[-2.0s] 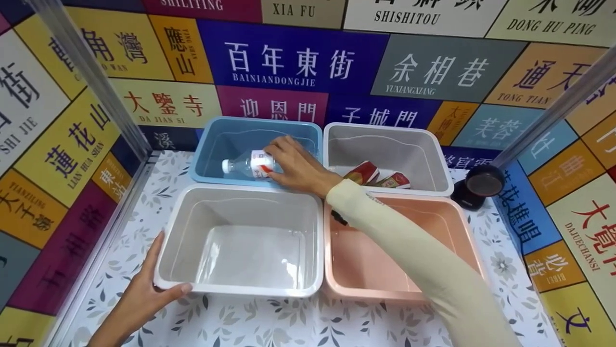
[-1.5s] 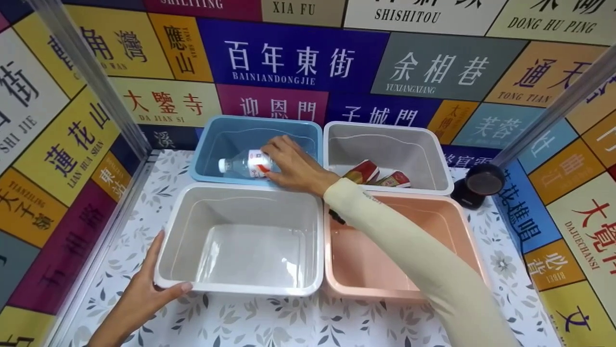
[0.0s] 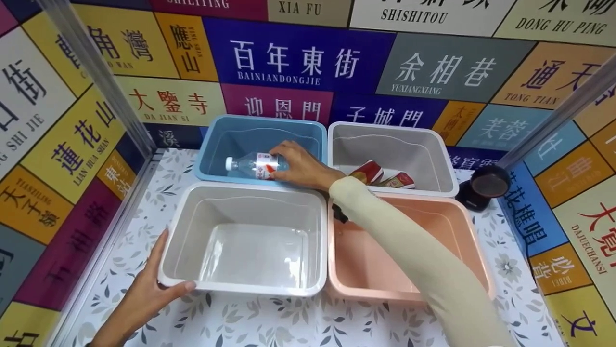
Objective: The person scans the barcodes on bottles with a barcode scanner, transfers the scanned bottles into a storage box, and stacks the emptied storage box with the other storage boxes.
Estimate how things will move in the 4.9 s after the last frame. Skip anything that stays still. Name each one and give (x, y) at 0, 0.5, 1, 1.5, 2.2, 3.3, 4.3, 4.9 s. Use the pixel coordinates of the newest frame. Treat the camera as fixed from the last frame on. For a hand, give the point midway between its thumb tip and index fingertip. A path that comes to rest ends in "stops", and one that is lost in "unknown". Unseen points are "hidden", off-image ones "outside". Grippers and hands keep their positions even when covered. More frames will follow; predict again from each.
right hand: (276, 161) (275, 164) (275, 165) (283, 166) (295, 178) (334, 180) (363, 190) (385, 194)

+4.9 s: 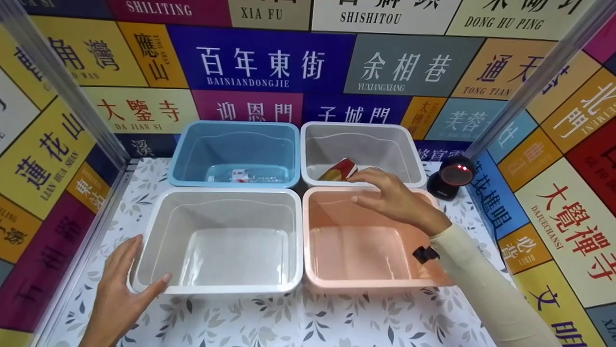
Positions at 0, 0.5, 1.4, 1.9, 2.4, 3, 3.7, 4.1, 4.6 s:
left hand: (163, 250) (174, 245) (217, 238) (236, 238) (257, 240) (279, 242) (294, 242) (302, 242) (313, 245)
right hand: (354, 187) (371, 190) (398, 198) (410, 200) (420, 202) (429, 210) (442, 222) (447, 230) (449, 238)

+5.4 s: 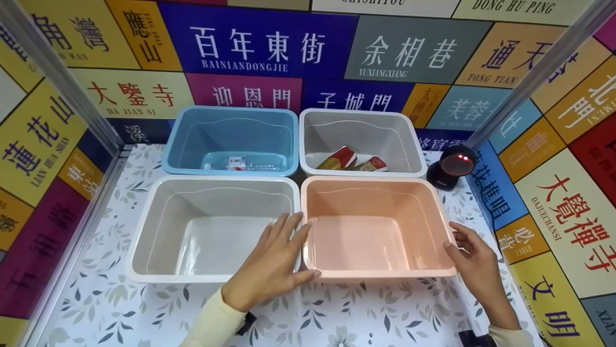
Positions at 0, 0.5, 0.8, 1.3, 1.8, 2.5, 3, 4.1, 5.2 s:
pink plastic storage box: (374, 226) (387, 228) (393, 228) (394, 229) (393, 229) (394, 228) (394, 228) (400, 229) (424, 225)
left hand: (321, 241) (335, 246) (349, 246) (357, 246) (357, 247) (348, 243) (344, 243) (351, 243) (367, 233)
right hand: (452, 228) (465, 231) (471, 233) (472, 234) (472, 234) (471, 234) (470, 239) (472, 253) (509, 254)

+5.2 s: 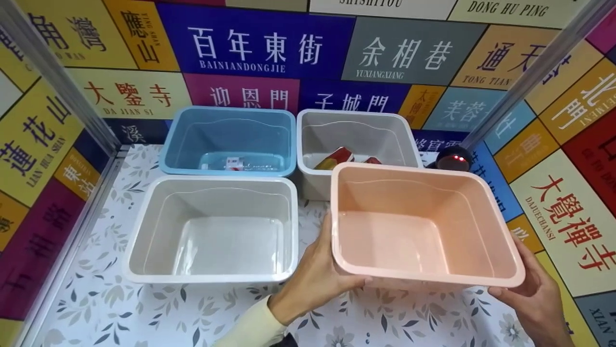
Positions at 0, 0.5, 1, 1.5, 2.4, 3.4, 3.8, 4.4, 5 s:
pink plastic storage box: (420, 225) (426, 218) (421, 211) (413, 206) (388, 192) (333, 179) (310, 177) (280, 176) (252, 180)
left hand: (364, 232) (363, 227) (352, 220) (339, 212) (305, 202) (244, 194) (222, 195) (194, 194) (164, 200)
right hand: (503, 253) (513, 251) (512, 245) (505, 239) (484, 225) (438, 207) (419, 205) (386, 202) (360, 206)

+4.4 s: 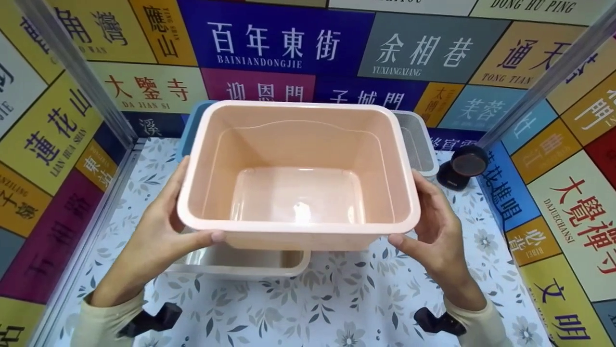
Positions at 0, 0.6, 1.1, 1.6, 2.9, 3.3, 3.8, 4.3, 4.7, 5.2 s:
pink plastic storage box: (299, 171) (271, 174) (248, 176) (230, 181) (219, 197) (221, 199) (222, 205) (224, 209) (225, 212) (226, 217)
left hand: (215, 186) (186, 191) (164, 193) (144, 198) (141, 212) (144, 216) (148, 219) (152, 224) (155, 226) (159, 230)
right hand: (405, 199) (378, 202) (356, 204) (339, 207) (316, 221) (315, 225) (314, 229) (312, 232) (310, 234) (310, 237)

